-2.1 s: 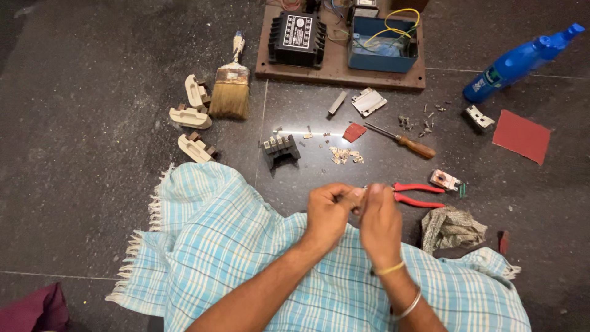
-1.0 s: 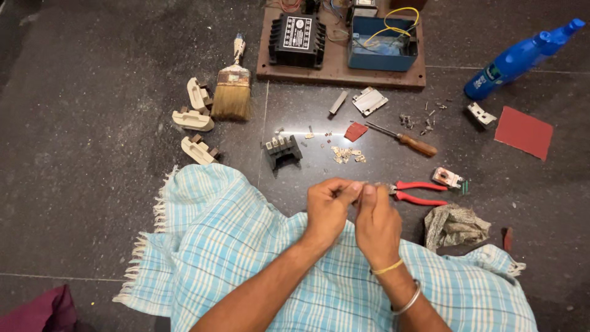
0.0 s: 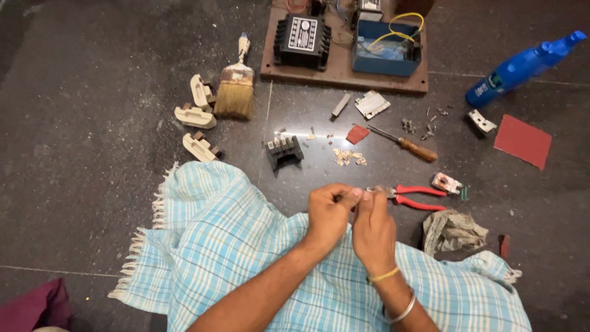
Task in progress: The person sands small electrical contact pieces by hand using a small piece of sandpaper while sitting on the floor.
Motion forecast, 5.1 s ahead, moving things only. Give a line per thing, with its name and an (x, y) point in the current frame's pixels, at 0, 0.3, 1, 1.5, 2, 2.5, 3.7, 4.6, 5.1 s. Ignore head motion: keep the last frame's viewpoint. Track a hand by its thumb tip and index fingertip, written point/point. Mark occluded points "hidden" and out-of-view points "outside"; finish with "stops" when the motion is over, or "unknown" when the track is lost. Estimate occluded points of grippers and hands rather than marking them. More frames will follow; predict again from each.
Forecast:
small piece of red sandpaper: hidden (374, 184) (379, 196) (383, 204) (375, 208) (379, 204) (378, 201) (377, 207) (389, 209)
small metal contact frame: (359, 194) (360, 193) (362, 192) (363, 194) (367, 194) (370, 206) (373, 208) (371, 202) (375, 207)
left hand: (362, 194)/(364, 198) (366, 198)/(368, 200) (362, 191)/(366, 191) (357, 187)/(362, 190) (362, 190)/(370, 194) (369, 202)/(375, 201) (372, 207)/(376, 205) (369, 202)/(373, 200) (365, 197)/(370, 196)
right hand: (366, 196)/(370, 189) (380, 184)/(381, 186) (372, 195)/(372, 199) (404, 187)/(393, 192) (383, 194)/(376, 193) (380, 192)/(373, 197) (387, 182)/(373, 196) (390, 186)/(376, 203) (396, 199)/(383, 206)

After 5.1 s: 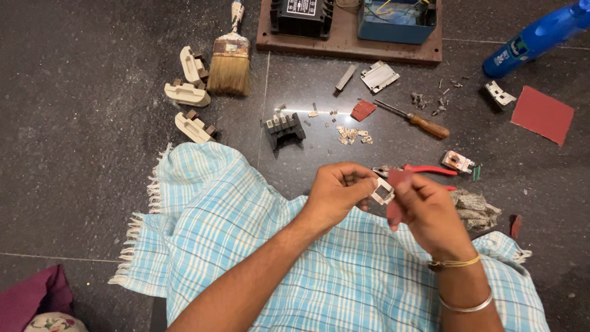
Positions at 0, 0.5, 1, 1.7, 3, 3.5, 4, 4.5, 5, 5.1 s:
small piece of red sandpaper: (397, 194) (395, 189) (382, 174) (383, 167) (394, 189) (393, 180) (390, 174) stops
small metal contact frame: (383, 192) (377, 175) (376, 174) hidden (377, 189) (379, 183) (375, 186) (376, 179) (373, 178) hidden
right hand: (405, 183)/(391, 190) (403, 178)/(391, 183) (392, 165)/(398, 169) (393, 157)/(400, 166) (393, 184)/(383, 188) (397, 177)/(390, 172) (400, 168)/(391, 170) (399, 166)/(387, 169) stops

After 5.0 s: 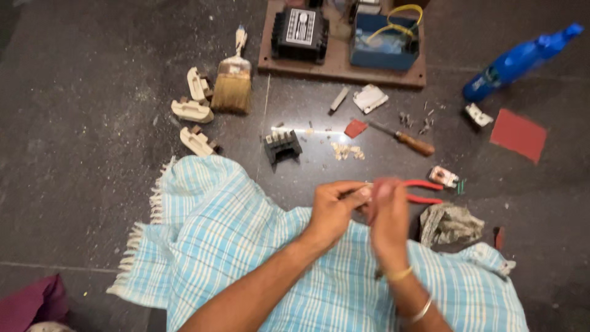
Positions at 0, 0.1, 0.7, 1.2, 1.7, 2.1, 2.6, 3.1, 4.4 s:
left hand: (368, 196)/(374, 192) (370, 197)/(376, 192) (368, 203)/(374, 205) (367, 200)/(372, 200) (369, 200)/(373, 201) (367, 200)/(371, 201) (367, 201)/(371, 200) (368, 203)/(373, 203) (372, 207)/(377, 199)
right hand: (388, 185)/(376, 189) (390, 186)/(377, 185) (378, 186)/(375, 184) (375, 194)/(375, 190) (376, 189)/(375, 189) (375, 194)/(374, 191) (375, 194)/(375, 196) (378, 190)/(376, 193) (389, 178)/(379, 202)

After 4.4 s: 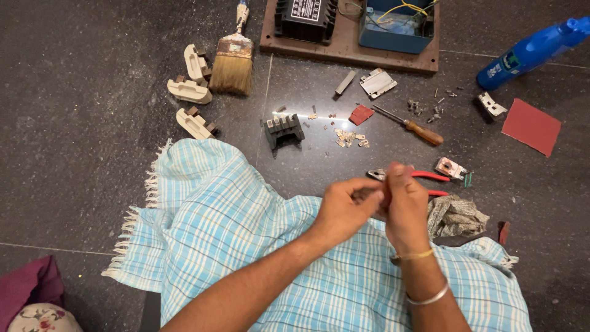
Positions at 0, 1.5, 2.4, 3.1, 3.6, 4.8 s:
small piece of red sandpaper: (389, 183) (360, 174) (369, 171) (372, 180) stops
left hand: (380, 195)/(385, 187) (354, 174)/(344, 184) (358, 175)/(358, 179) (366, 178)/(371, 174) (370, 178)/(374, 173) (370, 175)/(373, 172)
right hand: (400, 165)/(388, 190) (382, 186)/(382, 175) (389, 189)/(385, 180) (385, 181)/(389, 178) (395, 177)/(402, 182) (391, 177)/(399, 184)

